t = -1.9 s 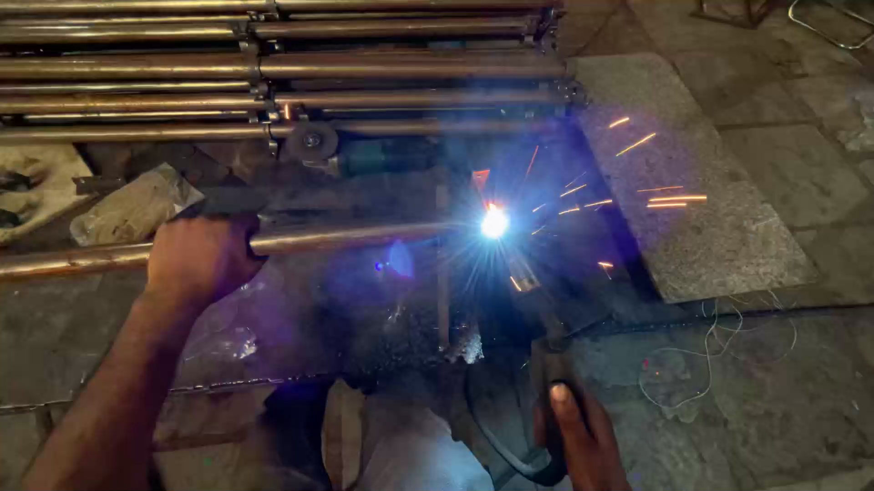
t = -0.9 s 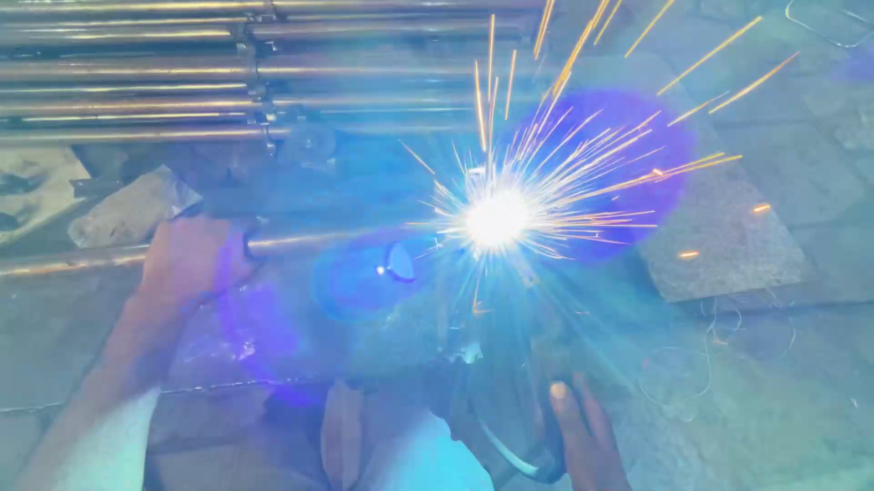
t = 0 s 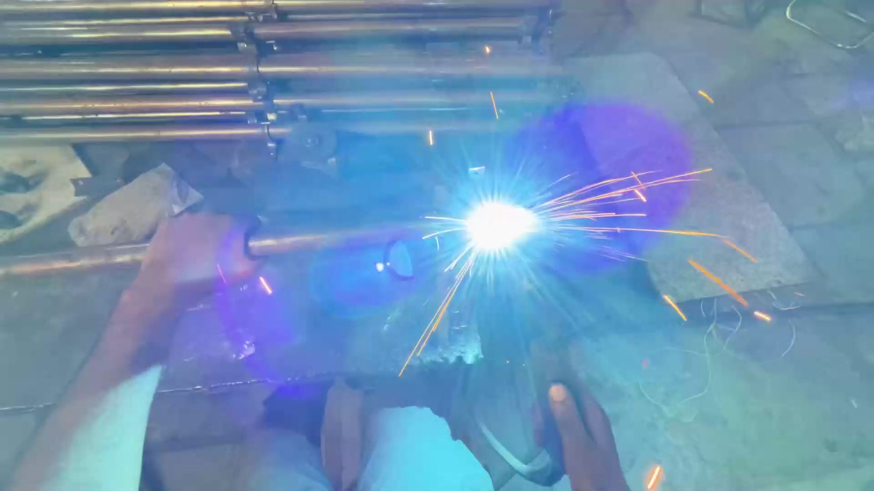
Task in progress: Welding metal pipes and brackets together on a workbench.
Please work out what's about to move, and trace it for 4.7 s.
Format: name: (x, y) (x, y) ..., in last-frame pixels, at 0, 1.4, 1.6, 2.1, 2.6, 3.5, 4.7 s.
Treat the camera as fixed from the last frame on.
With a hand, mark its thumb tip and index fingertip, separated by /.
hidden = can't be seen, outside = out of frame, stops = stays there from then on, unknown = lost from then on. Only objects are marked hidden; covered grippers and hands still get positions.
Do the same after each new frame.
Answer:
left hand: (262, 260)/(253, 235) (260, 266)/(245, 245) (262, 255)/(244, 241) (265, 261)/(249, 249) (263, 265)/(251, 241) (262, 273)/(258, 252) (271, 269)/(258, 247)

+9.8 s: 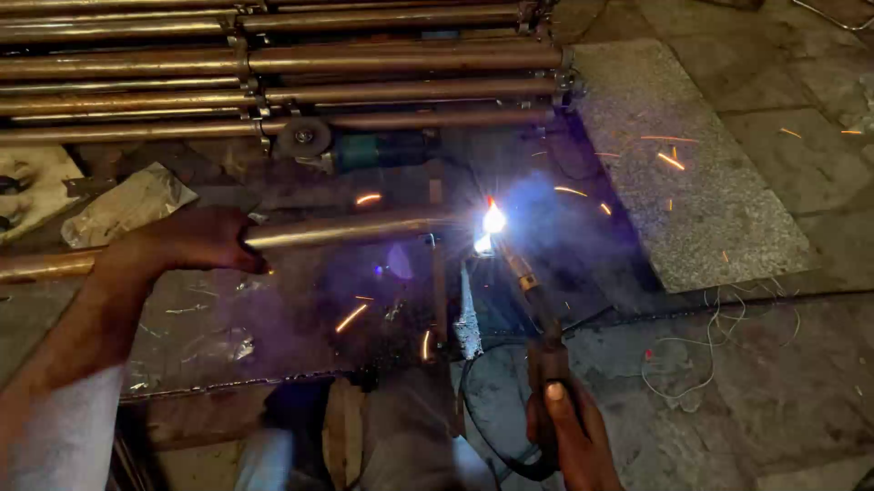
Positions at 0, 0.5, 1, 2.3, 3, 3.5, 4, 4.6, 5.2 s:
metal pipe with end brackets: (255, 237) (258, 238) (254, 239) (257, 247) (247, 243) (240, 233) (233, 237) (238, 235) (231, 238)
MIG welding torch: (549, 341) (548, 343) (545, 342) (554, 347) (564, 334) (561, 345) (545, 341) (537, 351) (510, 370)
left hand: (266, 272)/(255, 249) (267, 273)/(244, 261) (266, 270)/(260, 238) (270, 253)/(246, 235) (257, 251)/(244, 234) (250, 246)/(237, 224) (251, 252)/(233, 231) (250, 242)/(237, 226) (240, 239)/(227, 226)
right hand: (557, 379)/(534, 380) (557, 383)/(533, 381) (553, 384)/(532, 386) (575, 388)/(546, 378) (586, 367)/(562, 393) (583, 368)/(560, 400) (575, 371)/(565, 374) (550, 381)/(526, 381) (525, 413)/(519, 399)

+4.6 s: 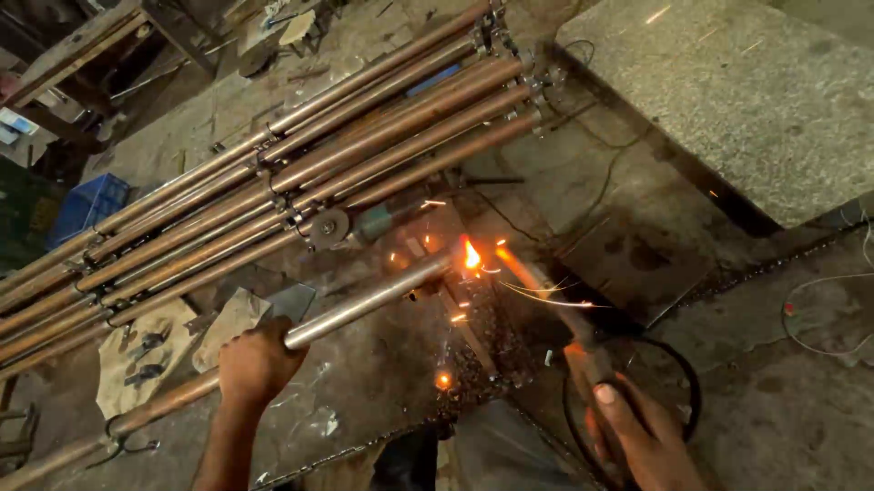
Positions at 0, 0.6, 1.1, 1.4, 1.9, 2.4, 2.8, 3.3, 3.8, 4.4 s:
MIG welding torch: (584, 348) (578, 372) (587, 376) (611, 373) (600, 329) (576, 328) (566, 326) (573, 328) (572, 325) (556, 330)
left hand: (303, 340)/(291, 331) (297, 340)/(285, 334) (298, 337)/(286, 331) (313, 368)/(300, 357) (295, 326)/(277, 328) (287, 346)/(278, 344) (286, 345)/(278, 340) (289, 342)/(278, 336) (285, 344)/(276, 342) (289, 351)/(278, 337)
right hand: (602, 376)/(590, 380) (604, 414)/(602, 399) (607, 446)/(609, 411) (630, 415)/(623, 401) (618, 368)/(609, 382) (598, 367)/(588, 359) (587, 357)/(583, 351) (596, 369)/(595, 347) (593, 360)/(604, 357) (580, 372)/(571, 356)

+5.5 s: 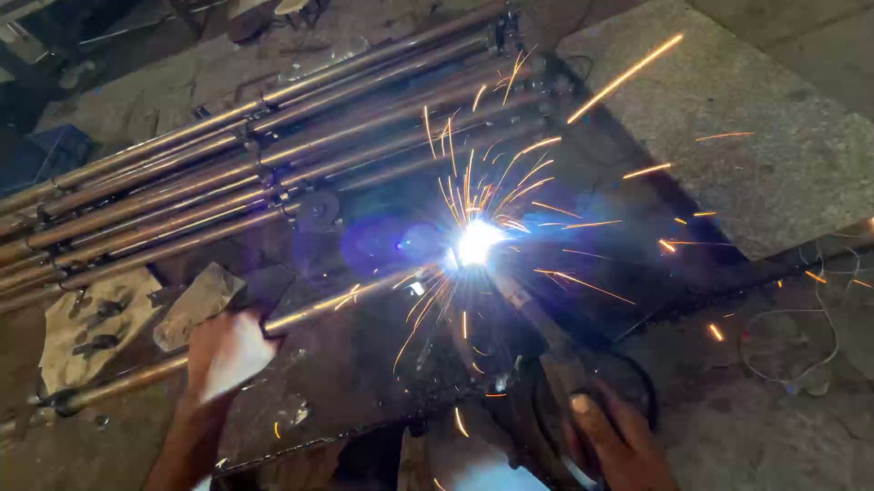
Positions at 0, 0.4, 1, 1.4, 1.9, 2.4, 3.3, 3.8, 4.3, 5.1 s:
MIG welding torch: (560, 353) (574, 352) (583, 357) (583, 350) (584, 352) (590, 351) (595, 354) (594, 351) (598, 352) (602, 353)
right hand: (578, 398)/(570, 374) (595, 410)/(599, 391) (599, 400)/(586, 385) (596, 384)/(581, 392) (600, 398)/(583, 386) (609, 400)/(602, 389) (612, 401)/(599, 405) (613, 401)/(601, 395) (618, 400)/(609, 403) (623, 409)/(617, 387)

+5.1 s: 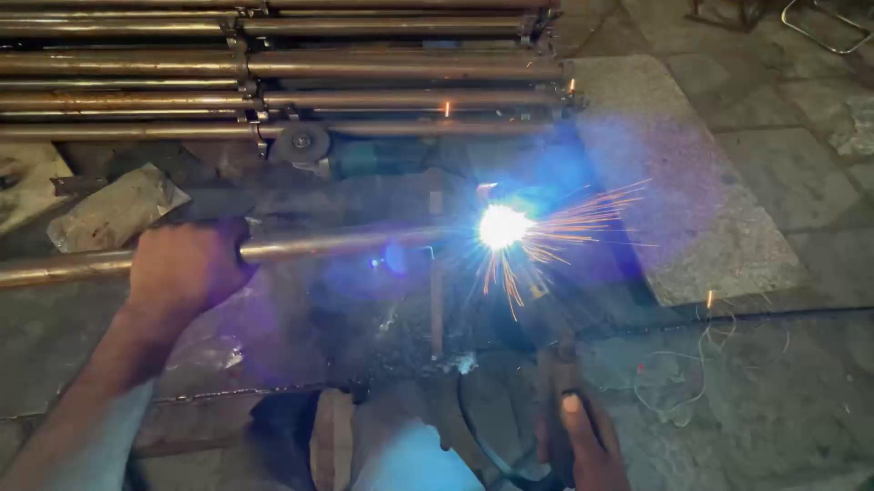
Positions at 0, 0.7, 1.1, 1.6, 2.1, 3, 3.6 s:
left hand: (253, 265)/(238, 241) (255, 269)/(241, 246) (258, 262)/(243, 245) (243, 273)/(242, 249) (255, 265)/(242, 255) (251, 274)/(247, 250) (252, 278)/(244, 261)
right hand: (573, 402)/(564, 383) (570, 395)/(549, 393) (575, 389)/(556, 391) (571, 396)/(543, 387) (572, 390)/(548, 392) (572, 397)/(552, 391) (570, 408)/(566, 385)

